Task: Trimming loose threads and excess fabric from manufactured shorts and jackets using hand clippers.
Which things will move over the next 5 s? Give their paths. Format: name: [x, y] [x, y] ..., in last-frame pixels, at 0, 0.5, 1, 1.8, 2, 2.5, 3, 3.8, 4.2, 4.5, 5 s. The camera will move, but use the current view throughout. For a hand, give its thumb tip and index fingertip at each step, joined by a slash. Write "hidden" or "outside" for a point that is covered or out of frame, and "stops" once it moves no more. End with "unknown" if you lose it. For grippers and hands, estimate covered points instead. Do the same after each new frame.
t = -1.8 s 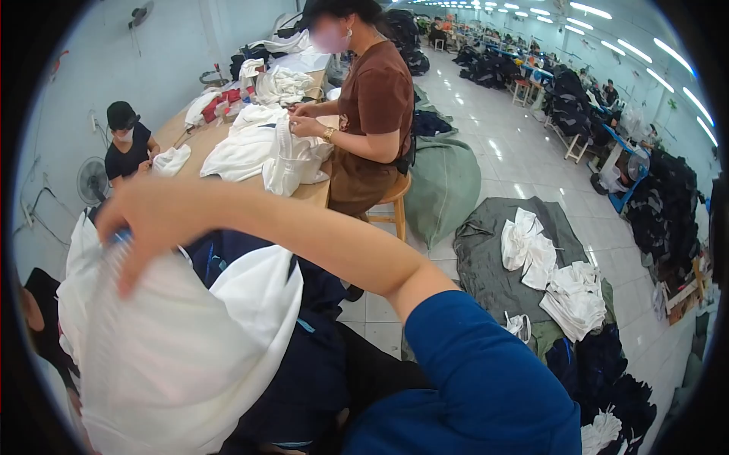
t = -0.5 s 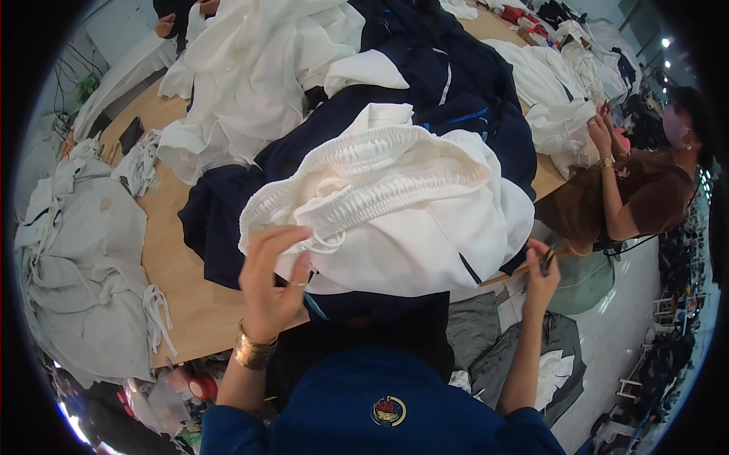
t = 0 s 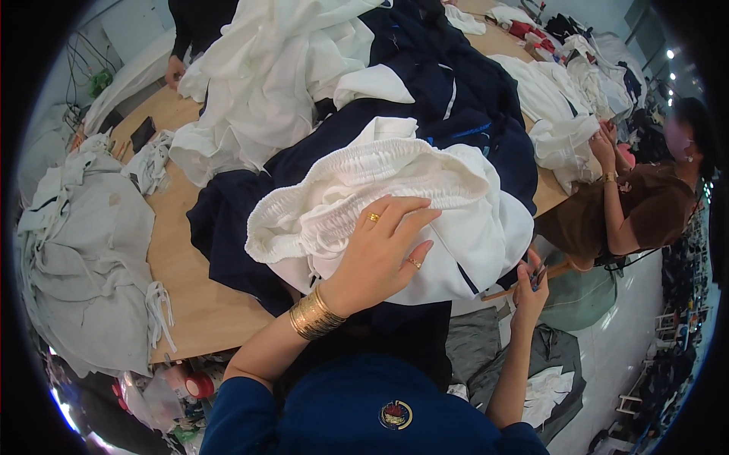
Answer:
white shorts with navy stripe: [393, 210] [396, 219] [411, 225] [412, 229] [410, 228] [412, 216] [415, 216] [415, 227] [411, 224] [412, 225] [425, 216]
blue-handled thread clippers: [535, 278] [541, 282] [451, 262] [465, 265] [436, 279] [425, 258] [420, 254] [470, 262] [460, 259] stops
left hand: [421, 245]/[437, 213] [355, 156]/[344, 140] [380, 206]/[383, 209] [380, 203]/[397, 203] [383, 205]/[399, 203] [391, 223]/[401, 208] [389, 220]/[401, 206] [397, 233]/[401, 220] [403, 238]/[404, 234] [407, 248]/[405, 243] [411, 244]/[407, 241]
right hand: [523, 263]/[530, 251] [530, 261]/[533, 252] [410, 247]/[422, 221] [435, 258]/[453, 240] [411, 279]/[436, 256] [400, 265]/[425, 254] [397, 262]/[423, 260] [436, 278]/[469, 239] [431, 275]/[460, 241] [436, 265]/[459, 244] [438, 265]/[460, 250]

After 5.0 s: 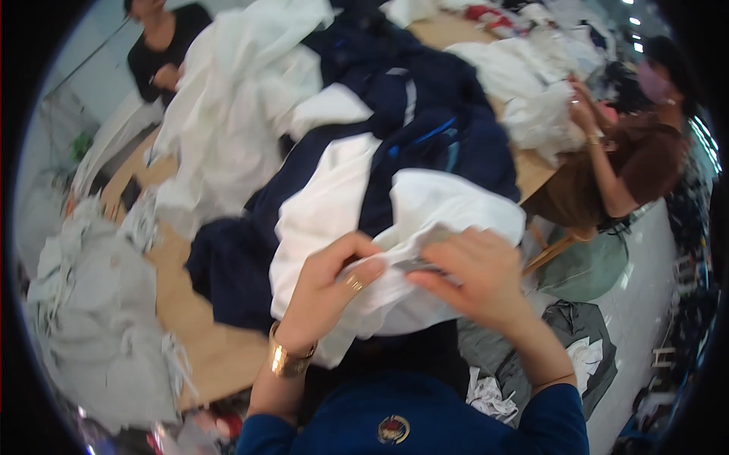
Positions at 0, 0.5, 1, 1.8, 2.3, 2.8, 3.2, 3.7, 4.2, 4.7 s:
white shorts with navy stripe: [393, 233] [385, 250] [385, 247] [327, 253] [306, 272] [405, 295] [328, 234] [343, 228] [326, 234] [311, 238]
blue-handled thread clippers: [431, 268] [431, 238] [420, 236] [472, 254] [474, 288] [477, 207] [472, 144] [461, 222] [410, 252] [391, 202]
left hand: [381, 265]/[379, 262] [317, 211]/[315, 211] [308, 215]/[306, 214] [148, 200]/[158, 180] [169, 231]/[168, 228] [117, 239]/[120, 217] [167, 216]/[164, 210] [358, 296]/[350, 256] [345, 258]/[346, 235] [318, 250]/[326, 243]
right hand: [413, 279]/[432, 260] [415, 234]/[429, 213] [406, 235]/[420, 215] [451, 248]/[463, 229] [450, 280]/[459, 269] [640, 240]/[624, 223] [458, 141]/[456, 146] [438, 215]/[440, 199] [399, 254]/[396, 215] [392, 209]/[388, 172]

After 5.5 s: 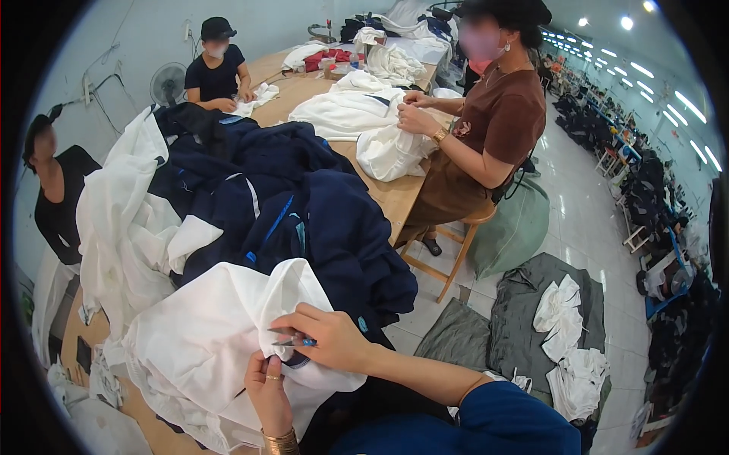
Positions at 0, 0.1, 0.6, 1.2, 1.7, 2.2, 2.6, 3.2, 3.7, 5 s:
blue-handled thread clippers: [297, 338] [297, 338] [294, 345] [299, 266] [342, 268] [375, 299] [353, 303] [354, 308] [321, 383] [326, 378]
left hand: [273, 356]/[274, 350] [274, 357]/[273, 350] [269, 358]/[267, 349] [281, 372]/[281, 368] [255, 357]/[256, 349] [273, 396]/[250, 379] [302, 374]/[340, 353] [279, 372]/[296, 346] [285, 374]/[292, 365] [301, 380]/[298, 367]
right hand: [295, 339]/[279, 320] [296, 345]/[279, 326] [284, 354]/[260, 324] [271, 279]/[282, 271] [319, 273]/[315, 257] [352, 306]/[354, 304] [332, 317]/[341, 318] [335, 320]/[339, 332] [316, 374]/[295, 366] [318, 376]/[297, 367]

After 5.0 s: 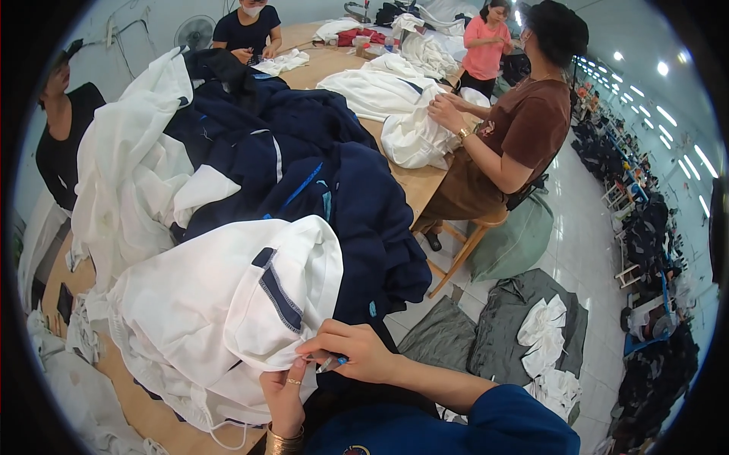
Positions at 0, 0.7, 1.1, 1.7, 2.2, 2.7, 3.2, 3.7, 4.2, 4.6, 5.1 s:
white shorts with navy stripe: [228, 313] [235, 309] [231, 324] [227, 326] stops
blue-handled thread clippers: [330, 362] [383, 325] [367, 346] [344, 349] [348, 346] [341, 344] [336, 351] stops
left hand: [300, 361]/[299, 346] [310, 358]/[312, 345] [312, 362]/[316, 347] [305, 363]/[306, 349] [278, 361]/[279, 343] [301, 363]/[293, 346] [305, 366]/[291, 348] [308, 367]/[292, 348] stops
right hand: [320, 359]/[302, 347] [348, 320]/[349, 316] [333, 345]/[326, 334] [318, 353]/[318, 340] [322, 355]/[327, 344] [324, 364]/[331, 328] [329, 367]/[325, 339] [328, 366]/[325, 340] [327, 366]/[326, 343] stops

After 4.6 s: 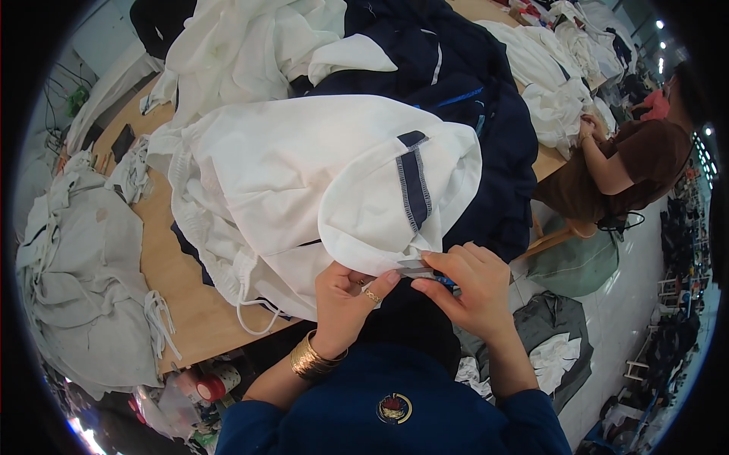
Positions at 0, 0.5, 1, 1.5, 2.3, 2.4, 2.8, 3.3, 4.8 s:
white shorts with navy stripe: [319, 197] [317, 198] [317, 198] [318, 197] [318, 197] [317, 198] [315, 200] [315, 195] [321, 169]
left hand: [394, 277]/[387, 250] [394, 277]/[387, 250] [390, 273]/[388, 249] [393, 272]/[392, 254] [391, 272]/[391, 252] [390, 271]/[390, 252] [392, 270]/[391, 250] [392, 274]/[393, 253] [318, 205]/[328, 195]
right hand: [415, 284]/[430, 258] [413, 280]/[429, 259] [419, 278]/[431, 254] [417, 279]/[430, 256] [416, 279]/[431, 257] [415, 278]/[430, 257] [416, 276]/[430, 257] [409, 278]/[424, 260] [438, 277]/[444, 271]

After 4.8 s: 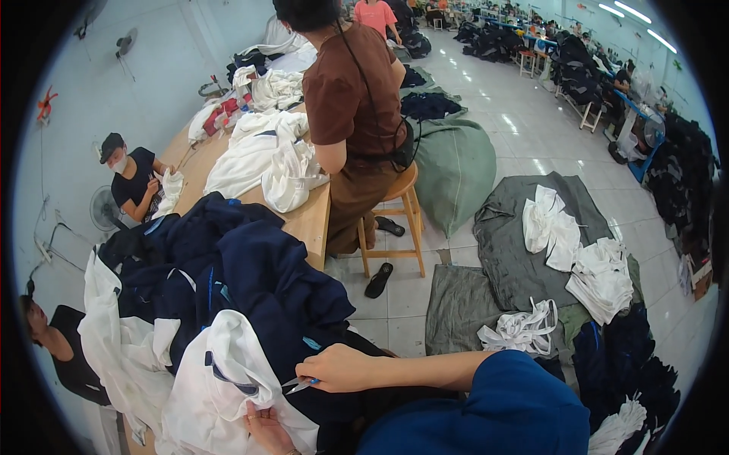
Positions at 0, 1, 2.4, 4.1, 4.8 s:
blue-handled thread clippers: [303, 382] [272, 330] [280, 329] [295, 335] [292, 335]
left hand: [248, 409]/[249, 398] [269, 406]/[266, 401] [281, 406]/[284, 402] [290, 403]/[296, 397] [297, 405]/[297, 400]
right hand: [310, 384]/[308, 378] [265, 337]/[263, 327] [267, 335]/[273, 327] [283, 338]/[286, 331] [283, 339]/[282, 331]

